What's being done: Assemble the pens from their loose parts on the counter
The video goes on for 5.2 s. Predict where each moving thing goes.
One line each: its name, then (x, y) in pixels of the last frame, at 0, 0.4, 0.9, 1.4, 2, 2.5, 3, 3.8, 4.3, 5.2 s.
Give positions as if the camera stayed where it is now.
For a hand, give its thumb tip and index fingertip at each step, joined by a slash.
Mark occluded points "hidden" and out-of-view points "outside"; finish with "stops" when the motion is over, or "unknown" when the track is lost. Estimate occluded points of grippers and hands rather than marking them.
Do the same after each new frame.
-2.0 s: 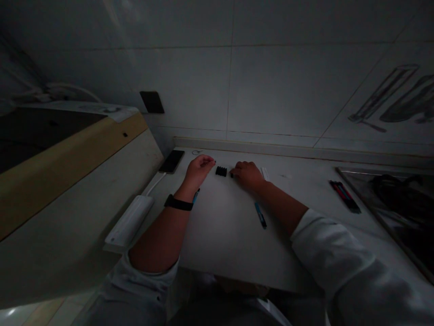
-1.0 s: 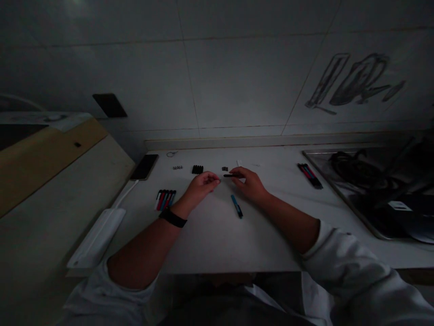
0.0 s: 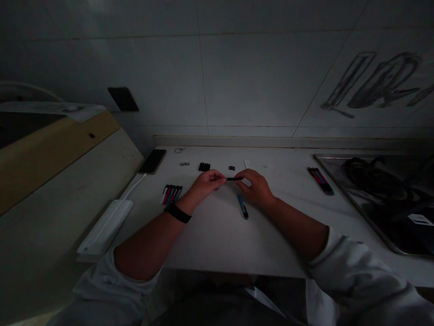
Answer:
right hand: (236, 181)/(234, 180) (237, 180)/(234, 179) (237, 184)/(235, 178) (237, 183)/(235, 180) (237, 182)/(235, 180) (237, 179)/(236, 182) (232, 187)/(231, 184) (239, 170)/(235, 169) (241, 171)/(237, 171) (237, 178)/(238, 177)

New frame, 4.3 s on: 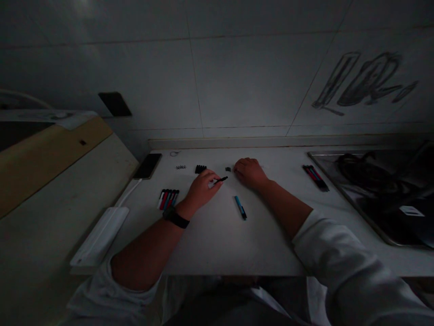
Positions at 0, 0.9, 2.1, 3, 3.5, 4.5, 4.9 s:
white pen refill: hidden hidden (247, 174) (237, 179) (235, 184) (232, 170) (232, 170)
right hand: (237, 171)/(234, 172) (234, 179)/(235, 178) (254, 176)/(250, 176) (240, 179)/(238, 180) (236, 184)/(234, 185) (233, 194)/(242, 194) (235, 196)/(239, 198)

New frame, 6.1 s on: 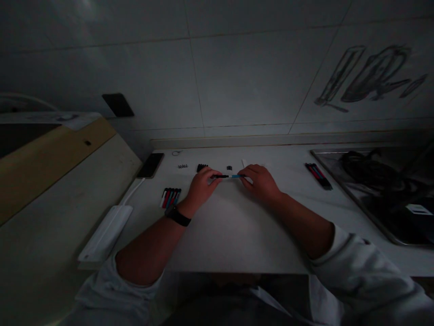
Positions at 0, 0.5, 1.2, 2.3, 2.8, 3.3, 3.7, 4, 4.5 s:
left hand: (220, 178)/(222, 175) (222, 180)/(223, 179) (223, 180)/(223, 184) (218, 182)/(219, 180) (221, 181)/(222, 187) (221, 183)/(222, 183) stops
right hand: (241, 177)/(238, 175) (240, 179)/(237, 177) (238, 181)/(235, 179) (240, 178)/(236, 177) (239, 180)/(235, 178) (238, 181)/(234, 180) (236, 183)/(235, 181) stops

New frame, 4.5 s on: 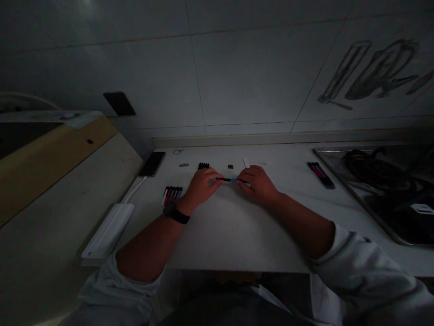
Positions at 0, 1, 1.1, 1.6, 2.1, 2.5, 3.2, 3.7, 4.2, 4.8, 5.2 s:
black pen grip section: (226, 179) (218, 169) (218, 169) (221, 173) (223, 175) (224, 176) (228, 171) (258, 177) (262, 176) (286, 165) (319, 183)
blue pen barrel: (239, 181) (233, 166) (233, 166) (235, 171) (236, 172) (236, 172) (241, 166) (264, 161) (266, 160) (294, 150) (314, 171)
left hand: (224, 182)/(224, 180) (216, 172)/(216, 172) (215, 172)/(216, 172) (220, 178)/(218, 171) (219, 176)/(219, 175) (220, 176)/(220, 177) (220, 176)/(221, 173) (222, 179)/(223, 176) (223, 180)/(223, 177) stops
right hand: (237, 183)/(237, 182) (247, 170)/(245, 164) (247, 170)/(245, 164) (245, 172)/(242, 170) (245, 172)/(242, 170) (245, 172)/(242, 170) (248, 165)/(250, 164) (265, 153)/(267, 149) (268, 151)/(270, 148) (295, 142)/(297, 138) (308, 163)/(305, 159)

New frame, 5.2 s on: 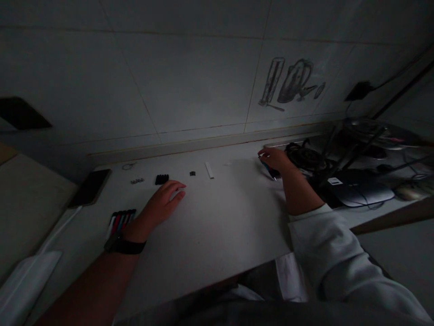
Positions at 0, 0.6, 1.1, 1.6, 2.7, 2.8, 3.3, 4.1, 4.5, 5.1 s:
blue pen barrel: hidden hidden hidden hidden (134, 225) (140, 221) (174, 210) (191, 194) (210, 170) (195, 193)
left hand: (183, 192)/(186, 189) (183, 192)/(186, 189) (183, 192)/(186, 190) (184, 193)/(186, 190) (140, 212)/(135, 205) (146, 209)/(138, 205) (168, 213)/(171, 210) (192, 198)/(189, 187) (185, 195)/(186, 190) (193, 197)/(192, 195)
right hand: (261, 158)/(259, 155) (262, 160)/(260, 158) (262, 162)/(260, 160) (250, 151)/(247, 150) (197, 198)/(197, 200) (197, 198)/(197, 200) (198, 199)/(192, 197) (196, 200)/(193, 199) (209, 178)/(208, 175) (196, 203)/(196, 199)

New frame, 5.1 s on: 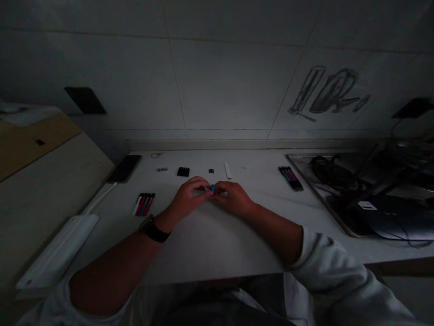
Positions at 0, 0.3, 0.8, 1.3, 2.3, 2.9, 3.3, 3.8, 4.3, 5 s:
blue pen barrel: (213, 189) (207, 187) (208, 189) (207, 187) (211, 190) (227, 186) (229, 207) stops
left hand: (211, 192)/(210, 190) (206, 189)/(205, 185) (207, 190)/(206, 188) (206, 191)/(206, 189) (209, 195)/(209, 193) (204, 184)/(204, 181) (203, 184)/(205, 181) (175, 166)/(177, 161) (166, 168)/(167, 169) (204, 184)/(203, 184)
right hand: (213, 199)/(213, 195) (242, 169)/(240, 164) (253, 169)/(252, 167) (242, 168)/(241, 168) (215, 191)/(213, 187) (227, 179)/(228, 176) (227, 194)/(225, 194) (228, 187)/(226, 187) (229, 182)/(227, 183) (234, 177)/(231, 176)

